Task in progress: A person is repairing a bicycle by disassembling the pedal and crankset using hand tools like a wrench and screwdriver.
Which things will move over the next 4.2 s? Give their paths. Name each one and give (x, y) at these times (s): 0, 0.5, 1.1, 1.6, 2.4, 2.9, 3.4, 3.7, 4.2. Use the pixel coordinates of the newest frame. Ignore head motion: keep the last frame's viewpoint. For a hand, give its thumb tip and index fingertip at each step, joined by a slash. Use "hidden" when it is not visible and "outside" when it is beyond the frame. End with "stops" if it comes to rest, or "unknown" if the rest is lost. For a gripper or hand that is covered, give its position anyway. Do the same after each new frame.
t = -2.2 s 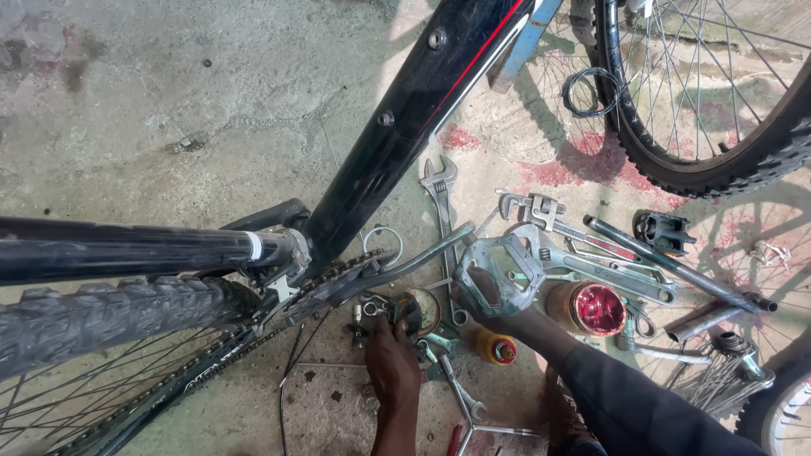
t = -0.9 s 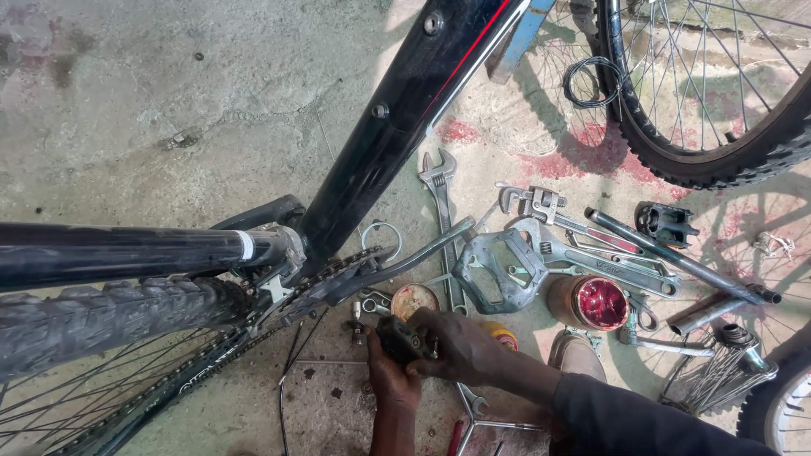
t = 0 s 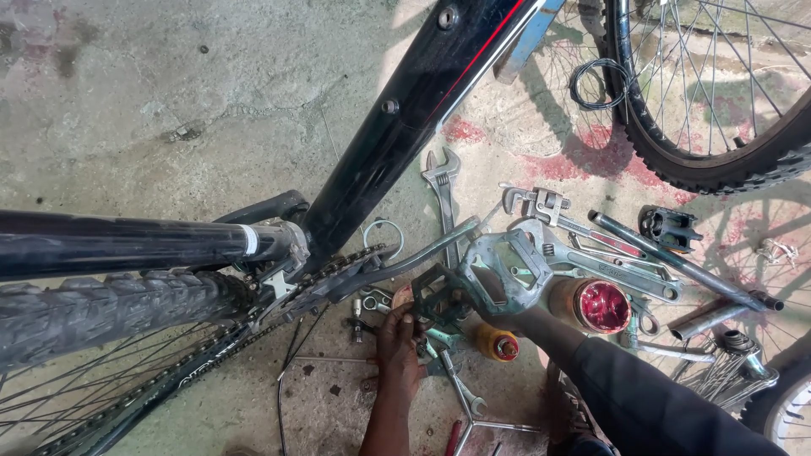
black plastic pedal with orange reflector: (438, 301) (444, 300) (443, 303) (419, 320) outside outside (424, 406) (415, 401) (429, 397)
folding hex key multi-tool: hidden hidden hidden hidden outside (396, 425) (417, 333) (430, 331) (432, 323)
left hand: (410, 316)/(415, 306) (415, 317)/(413, 306) (414, 324)/(404, 310) (401, 318)/(414, 306) (367, 438)/outside (385, 418)/(394, 440) (428, 342)/(431, 348) (427, 336)/(425, 332) (440, 337)/(423, 325)
right hand: (452, 294)/(453, 295) (455, 299)/(454, 296) (450, 303)/(446, 295) (428, 350)/(429, 322) (414, 385)/(410, 379) (408, 392)/(407, 388) (423, 325)/(415, 330) (434, 323)/(420, 318) (424, 318)/(436, 323)

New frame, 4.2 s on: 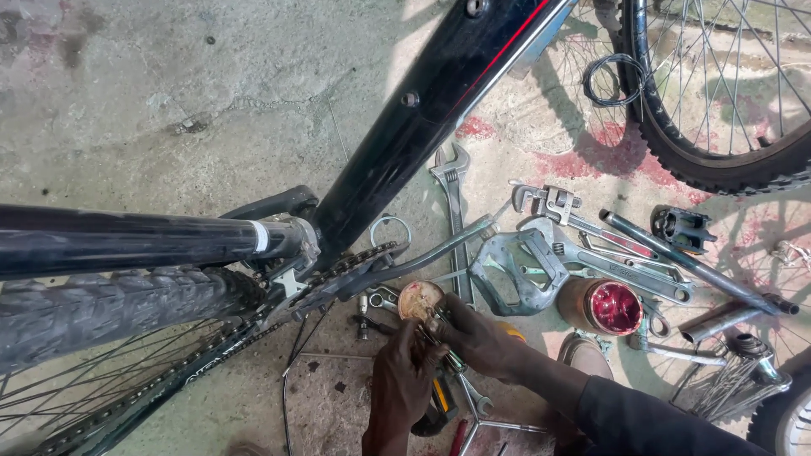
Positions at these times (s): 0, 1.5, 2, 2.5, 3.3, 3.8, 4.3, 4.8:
black plastic pedal with orange reflector: (435, 403) (408, 344) (411, 343) (415, 346) (425, 322) (424, 335) (422, 337) (438, 314)
folding hex key multi-tool: (438, 327) (448, 355) (450, 360) (450, 364) (470, 332) (467, 340) (463, 344) (479, 317)
left hand: (447, 342)/(428, 328) (365, 317)/(397, 323) (364, 318)/(392, 320) (371, 314)/(393, 324) (395, 326)/(397, 313) (388, 334)/(399, 330) (376, 326)/(409, 342) (400, 315)/(410, 307)
right hand: (430, 322)/(442, 326) (439, 368)/(437, 344) (421, 369)/(449, 347) (414, 390)/(439, 346) (441, 335)/(458, 325) (441, 342)/(455, 340) (441, 341)/(452, 336) (461, 321)/(475, 300)

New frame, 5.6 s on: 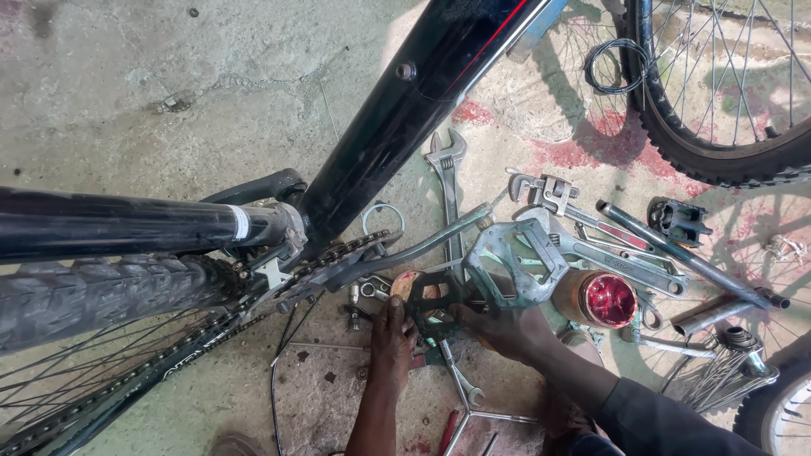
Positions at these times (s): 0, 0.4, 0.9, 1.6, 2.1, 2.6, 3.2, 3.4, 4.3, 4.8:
left hand: (392, 297)/(404, 308) (395, 298)/(411, 307) (391, 298)/(414, 302) (392, 294)/(403, 321) (393, 293)/(405, 319) (394, 295)/(411, 310) (394, 296)/(399, 329) (390, 301)/(410, 323) (393, 296)/(412, 320) (391, 298)/(400, 323)
right hand: (451, 308)/(467, 305) (456, 316)/(472, 283) (452, 317)/(468, 300) (456, 315)/(475, 286) (453, 314)/(477, 280) (461, 311)/(472, 285) (454, 317)/(469, 303) (458, 314)/(480, 281) (457, 307)/(476, 276) (464, 310)/(477, 285)

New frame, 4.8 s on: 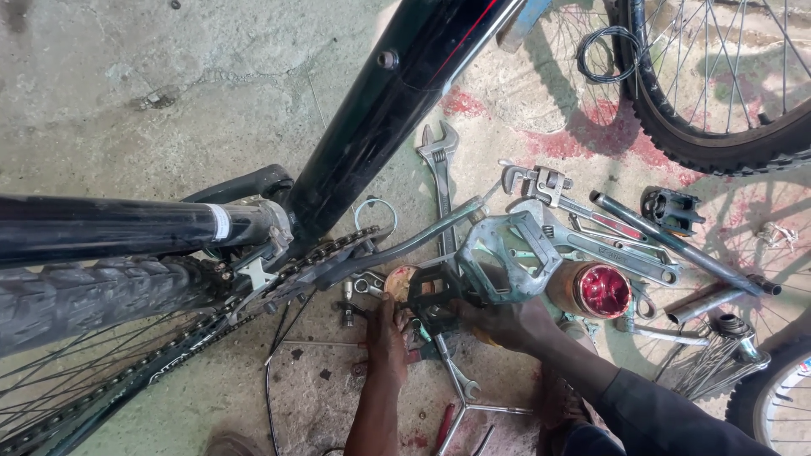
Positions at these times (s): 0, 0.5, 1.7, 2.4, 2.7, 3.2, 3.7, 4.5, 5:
black plastic pedal with orange reflector: (436, 298) (465, 288) (462, 288) (429, 300) (424, 302) (385, 298) (384, 293) (396, 291) (405, 296)
dark steel pedal spindle: hidden (405, 300) (409, 295) (415, 290) (418, 287) (423, 282) stops
left hand: (385, 294)/(395, 319) (369, 301)/(381, 324) (401, 313)/(393, 315) (401, 294)/(421, 283) (394, 299)/(408, 283) (364, 301)/(364, 291) (388, 290)/(374, 294) (403, 286)/(390, 293) (408, 292)/(398, 301)
right hand: (459, 304)/(472, 279) (493, 290)/(486, 269) (480, 291)/(477, 273) (442, 321)/(458, 270) (437, 329)/(454, 292) (463, 288)/(480, 283) (463, 288)/(483, 282) (460, 293)/(485, 283) (462, 297)/(489, 286)

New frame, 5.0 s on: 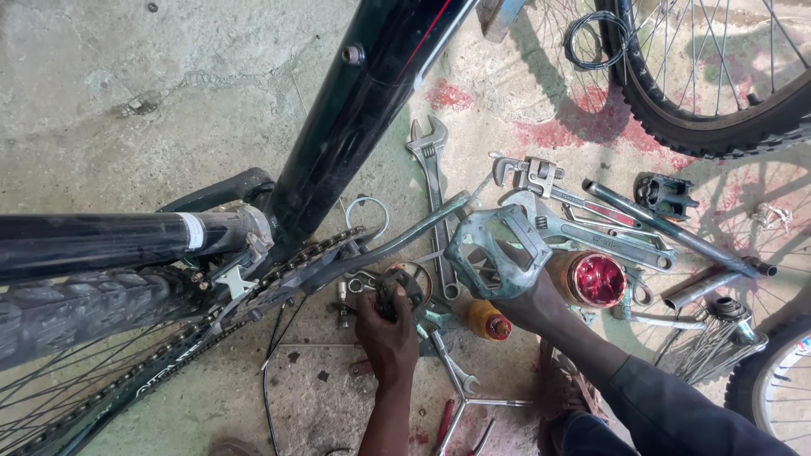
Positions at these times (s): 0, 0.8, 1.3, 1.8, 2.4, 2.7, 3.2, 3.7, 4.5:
black plastic pedal with orange reflector: (397, 293) (399, 313) (397, 314) (394, 318) (388, 314) (382, 310) stops
folding hex key multi-tool: hidden hidden (462, 304) (468, 326) (456, 311) (438, 306) (425, 300) (424, 294) (422, 305)
left hand: (399, 289)/(390, 298) (378, 306)/(386, 289) (378, 307)/(387, 287) (375, 304)/(391, 295) (365, 308)/(376, 291) (354, 310)/(358, 294) (365, 306)/(369, 288) (357, 303)/(353, 287) (362, 304)/(375, 284)
right hand: (452, 292)/(480, 279) (451, 299)/(482, 281) (449, 316)/(455, 288) (454, 286)/(446, 316) (443, 310)/(441, 290) (427, 323)/(427, 294) (417, 320)/(422, 286) (420, 311)/(422, 275) (414, 324)/(416, 291)

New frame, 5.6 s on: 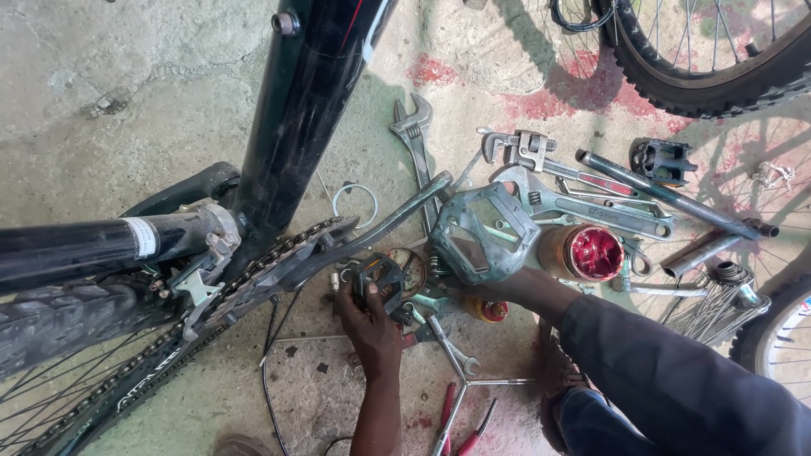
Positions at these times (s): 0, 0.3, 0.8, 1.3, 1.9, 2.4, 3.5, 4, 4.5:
black plastic pedal with orange reflector: (378, 282) (374, 286) (370, 299) (372, 299) (378, 294) (366, 289) (375, 303) stops
folding hex key multi-tool: (437, 267) (432, 269) (421, 296) (418, 300) (422, 294) (435, 271) (421, 304) stops
left hand: (377, 287)/(359, 276) (355, 290)/(350, 279) (348, 297)/(343, 282) (351, 295)/(346, 279) (348, 296)/(349, 277) (343, 297)/(338, 280) (348, 304)/(342, 282) (353, 303)/(345, 278) (347, 307)/(341, 287)
right hand: (434, 289)/(432, 253) (429, 293)/(417, 262) (417, 325)/(406, 273) (404, 325)/(397, 284) (417, 319)/(403, 274) (424, 274)/(419, 252) (408, 334)/(395, 294) (406, 334)/(396, 296) (411, 323)/(400, 291)

